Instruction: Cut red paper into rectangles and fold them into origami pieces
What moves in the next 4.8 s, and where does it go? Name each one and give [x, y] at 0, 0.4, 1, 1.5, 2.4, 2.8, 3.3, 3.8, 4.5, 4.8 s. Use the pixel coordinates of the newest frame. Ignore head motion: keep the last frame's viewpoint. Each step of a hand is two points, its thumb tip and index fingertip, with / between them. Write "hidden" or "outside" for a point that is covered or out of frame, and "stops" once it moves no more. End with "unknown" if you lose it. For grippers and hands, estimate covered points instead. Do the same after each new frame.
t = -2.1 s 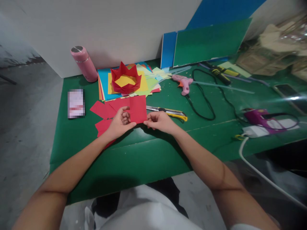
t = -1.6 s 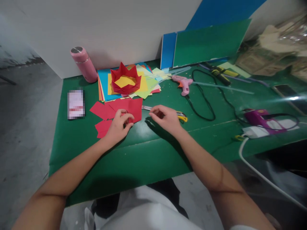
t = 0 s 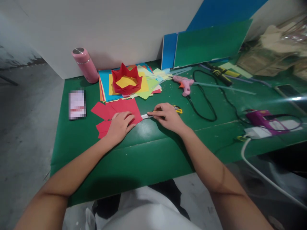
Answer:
silver and black utility knife: [154, 114] [155, 114] [154, 115] [154, 117] [163, 103] [164, 102] [170, 94] [165, 87] [163, 86] [170, 92]
yellow utility knife: [177, 111] [177, 111] [177, 111] [177, 111] hidden hidden [191, 108] [183, 97] [179, 102] [172, 98]
left hand: [135, 122]/[135, 119] [130, 119]/[134, 118] [130, 120]/[134, 119] [130, 119]/[134, 119] [133, 122]/[134, 118] [134, 124]/[135, 119] [134, 124]/[136, 121] [133, 124]/[135, 121] [137, 127]/[138, 120] [138, 129]/[137, 122]
right hand: [154, 115]/[147, 114] [151, 116]/[145, 116] [152, 116]/[145, 118] [148, 119]/[144, 119] [164, 104]/[159, 100] [165, 103]/[162, 103] [170, 92]/[167, 93] [165, 84]/[162, 85] [157, 91]/[154, 85] [140, 116]/[132, 113]

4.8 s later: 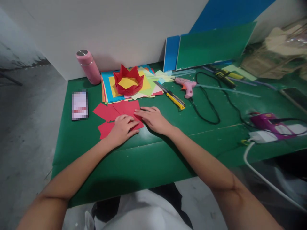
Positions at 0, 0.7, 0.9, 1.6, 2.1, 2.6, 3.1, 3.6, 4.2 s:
creased red paper sheet: [134, 114] [134, 114] [134, 118] [137, 118] [143, 117] [139, 113] [137, 114] [137, 118] [139, 119]
narrow red paper strip: [137, 127] [136, 126] [115, 127] [107, 130] [101, 132] stops
flat red paper square: [128, 107] [128, 107] [128, 107] [128, 107] [136, 107] stops
left hand: [139, 130]/[138, 124] [136, 129]/[138, 122] [121, 128]/[122, 119] [114, 134]/[117, 130] [137, 122]/[138, 110] [132, 119]/[129, 115] [127, 113]/[127, 111] [132, 119]/[134, 117] [138, 124]/[136, 125]
right hand: [142, 118]/[133, 114] [140, 119]/[136, 116] [140, 119]/[136, 116] [141, 120]/[133, 114] [144, 124]/[138, 119] [154, 105]/[151, 105] [148, 115]/[144, 117] [146, 120]/[140, 119] [140, 119]/[143, 119]

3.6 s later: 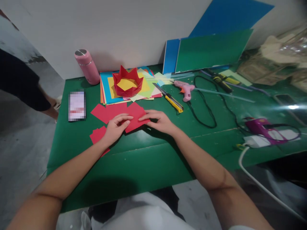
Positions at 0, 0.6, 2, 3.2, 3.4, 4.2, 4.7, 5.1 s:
creased red paper sheet: [136, 120] [138, 122] [138, 124] [139, 123] [139, 124] [139, 126] [136, 126] [126, 117]
left hand: [130, 121]/[132, 119] [136, 127]/[135, 127] [137, 126]/[130, 124] [135, 127]/[131, 124] [134, 128]/[136, 126] [135, 128]/[140, 124] [133, 129]/[139, 123] [125, 120]/[127, 113]
right hand: [145, 123]/[138, 122] [139, 121]/[142, 121] [136, 123]/[140, 125] [137, 123]/[138, 122] [137, 122]/[138, 123] [141, 118]/[146, 122] [141, 116]/[140, 119] [139, 127]/[132, 124]

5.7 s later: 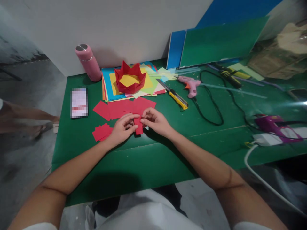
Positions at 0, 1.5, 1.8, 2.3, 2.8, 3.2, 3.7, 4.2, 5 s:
creased red paper sheet: [138, 124] [135, 117] [136, 118] [139, 120] [141, 124] [141, 124] [136, 117] [138, 120] [152, 105]
left hand: [138, 126]/[139, 117] [138, 124]/[136, 111] [139, 124]/[136, 111] [142, 130]/[142, 117] [143, 135]/[148, 134] [138, 134]/[149, 127] [138, 122]/[137, 121] [137, 123]/[135, 125] [125, 111]/[124, 114]
right hand: [140, 121]/[143, 117] [138, 123]/[142, 126] [138, 124]/[141, 127] [141, 119]/[144, 123] [144, 116]/[147, 119] [146, 114]/[149, 117] [144, 116]/[149, 117] [140, 119]/[143, 121] [154, 105]/[156, 107]

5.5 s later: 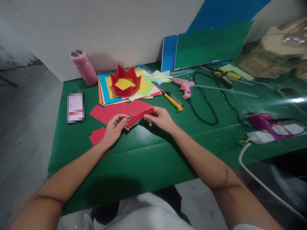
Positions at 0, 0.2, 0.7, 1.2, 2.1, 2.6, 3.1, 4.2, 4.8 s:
creased red paper sheet: [140, 117] [139, 117] [136, 116] [137, 121] [138, 122] [136, 124] [136, 124] [138, 122] [138, 122]
left hand: [128, 117]/[128, 118] [130, 118]/[129, 120] [133, 123]/[126, 123] [132, 126]/[135, 125] [131, 127]/[135, 126] [133, 127]/[135, 126] stops
right hand: [143, 116]/[145, 116] [143, 116]/[145, 116] [139, 123]/[134, 118] [140, 124]/[139, 127] [136, 131]/[140, 132] [136, 129]/[141, 131] [137, 129]/[141, 130] [139, 132]/[136, 132] [139, 131]/[136, 132]

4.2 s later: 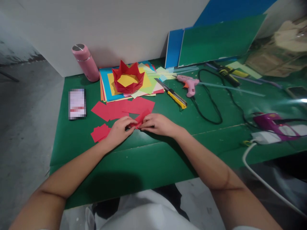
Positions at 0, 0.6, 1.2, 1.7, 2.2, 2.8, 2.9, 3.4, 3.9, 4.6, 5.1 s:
creased red paper sheet: [140, 119] [140, 120] [141, 120] [144, 124] [147, 128] [148, 132] stops
left hand: [134, 126]/[138, 125] [134, 126]/[137, 125] [135, 127]/[136, 129] [136, 128]/[136, 129] [138, 131]/[140, 129] [136, 130]/[140, 131] [136, 130]/[139, 131] [136, 130]/[140, 130] [136, 129]/[139, 130] [135, 129]/[142, 126] [134, 129]/[141, 127]
right hand: [141, 129]/[138, 129] [140, 129]/[137, 129] [141, 131]/[139, 131] [143, 122]/[142, 120] [145, 122]/[144, 124] [141, 120]/[138, 122] [141, 120]/[139, 123] [143, 123]/[139, 125] stops

